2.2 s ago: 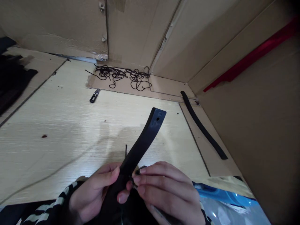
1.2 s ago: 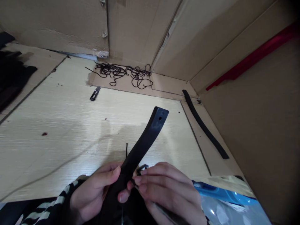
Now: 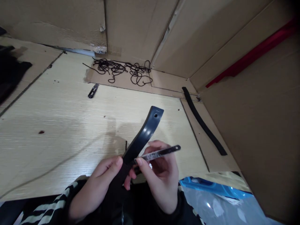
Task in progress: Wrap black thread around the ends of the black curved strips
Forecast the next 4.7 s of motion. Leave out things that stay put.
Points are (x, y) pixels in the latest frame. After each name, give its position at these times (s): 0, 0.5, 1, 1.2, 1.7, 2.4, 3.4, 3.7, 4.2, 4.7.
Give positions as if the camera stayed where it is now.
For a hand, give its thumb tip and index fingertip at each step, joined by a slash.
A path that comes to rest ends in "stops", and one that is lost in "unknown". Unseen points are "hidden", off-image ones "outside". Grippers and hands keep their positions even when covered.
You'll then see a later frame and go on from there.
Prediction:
flat metal needle tool: (157, 154) (159, 160) (156, 158) (154, 155) (154, 158) (155, 167) (145, 149) (144, 152) (144, 154) (151, 154)
left hand: (124, 156)/(131, 173) (125, 156)/(130, 176) (128, 159)/(131, 179) (129, 159)/(134, 179) (129, 158)/(131, 179) (125, 157)/(125, 179) (132, 162)/(132, 175) (132, 164)/(135, 172) stops
right hand: (137, 158)/(147, 146) (139, 159)/(155, 157) (138, 163)/(148, 158) (138, 161)/(147, 156) (139, 159)/(149, 158) (132, 163)/(137, 165) (135, 155)/(139, 160) (150, 145)/(154, 143) (149, 142)/(159, 136) (158, 143)/(169, 140)

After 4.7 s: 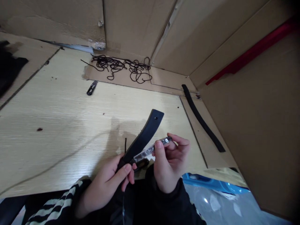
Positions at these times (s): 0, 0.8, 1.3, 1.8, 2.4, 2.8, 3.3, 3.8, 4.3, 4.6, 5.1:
flat metal needle tool: (151, 150) (152, 157) (142, 156) (158, 146) (144, 154) (153, 150) (142, 155) (159, 157) (165, 164) (162, 163) (143, 161)
left hand: (132, 161)/(135, 168) (133, 165)/(136, 172) (134, 162)/(135, 173) (131, 161)/(135, 168) (131, 162)/(135, 169) (131, 162)/(136, 169) (132, 162)/(135, 171) (128, 162)/(133, 168) (122, 157)/(135, 174) (122, 155)/(134, 177) (124, 157)/(133, 181)
right hand: (157, 139)/(168, 136) (156, 151)/(176, 149) (144, 151)/(156, 146) (165, 137)/(176, 134) (146, 147)/(159, 140) (156, 143)/(168, 138) (145, 148)/(157, 141) (177, 143)/(181, 136) (176, 154)/(180, 150) (169, 158)/(178, 157) (140, 153)/(146, 151)

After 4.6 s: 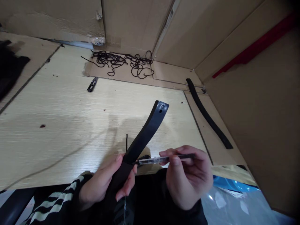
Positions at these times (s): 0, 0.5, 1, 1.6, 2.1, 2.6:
black curved strip: (130, 158) (131, 159) (131, 154) (127, 155) (120, 150) (122, 152)
flat metal needle tool: (163, 159) (144, 157) (137, 151) (187, 149) (162, 160) (165, 168)
left hand: (123, 151)/(135, 173) (125, 153)/(134, 177) (125, 150)/(128, 178) (116, 149)/(133, 168) (115, 150)/(124, 166) (118, 151)/(127, 167)
right hand: (171, 154)/(181, 153) (141, 149)/(146, 146) (132, 150)/(140, 150) (206, 126)/(202, 128) (178, 138)/(174, 143) (178, 141)/(172, 144)

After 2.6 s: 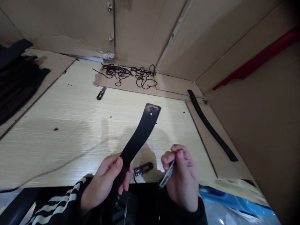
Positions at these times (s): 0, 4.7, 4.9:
black curved strip: (209, 126) (207, 120) (211, 122)
flat metal needle tool: (168, 174) (188, 150) (188, 150)
right hand: (180, 149)/(174, 151) (214, 133)/(217, 134) (217, 130)/(216, 133)

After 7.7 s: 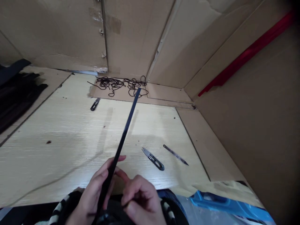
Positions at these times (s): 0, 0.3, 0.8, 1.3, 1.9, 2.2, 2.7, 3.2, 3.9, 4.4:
black curved strip: (110, 175) (114, 173) (126, 168) (128, 165) (131, 165) (142, 162) (150, 166) (118, 164) stops
short black thread: (125, 206) (103, 190) (126, 160) (126, 157) (127, 167) (137, 166) (143, 168) (128, 169) (124, 174) (124, 173)
left hand: (112, 165)/(123, 158) (118, 159)/(120, 149) (114, 165)/(122, 155) (126, 193)/(127, 163) (132, 188)/(129, 157) (140, 220)/(134, 157) (138, 194)/(138, 162) (120, 171)/(123, 172) (118, 165)/(122, 164) (117, 165)/(120, 160)
right hand: (130, 202)/(127, 200) (112, 187)/(116, 192) (130, 165)/(120, 172) (131, 164)/(123, 168) (131, 174)/(122, 163) (139, 175)/(135, 164) (146, 178)/(140, 167) (138, 178)/(132, 169) (135, 172)/(129, 167) (135, 174)/(130, 168)

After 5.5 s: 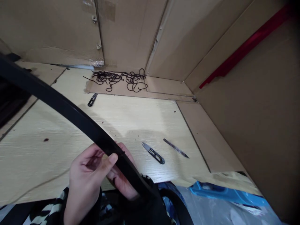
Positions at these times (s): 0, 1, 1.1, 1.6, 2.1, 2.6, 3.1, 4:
black curved strip: (110, 148) (99, 137) (98, 138) (104, 139) (105, 148) (111, 161) (118, 163) (136, 143)
short black thread: (121, 154) (116, 141) (116, 143) (119, 146) (118, 156) (115, 171) (120, 161) (127, 150)
left hand: (114, 152)/(112, 146) (111, 140)/(101, 139) (111, 141)/(101, 140) (115, 146)/(106, 142) (113, 154)/(107, 144) (112, 160)/(117, 146) (110, 152)/(118, 138) (116, 167)/(118, 171)
right hand: (115, 152)/(114, 153) (114, 155)/(111, 152) (116, 152)/(115, 149) (122, 145)/(121, 145) (119, 155)/(123, 154) (115, 167)/(110, 175) (115, 167)/(116, 173) (129, 154)/(125, 159)

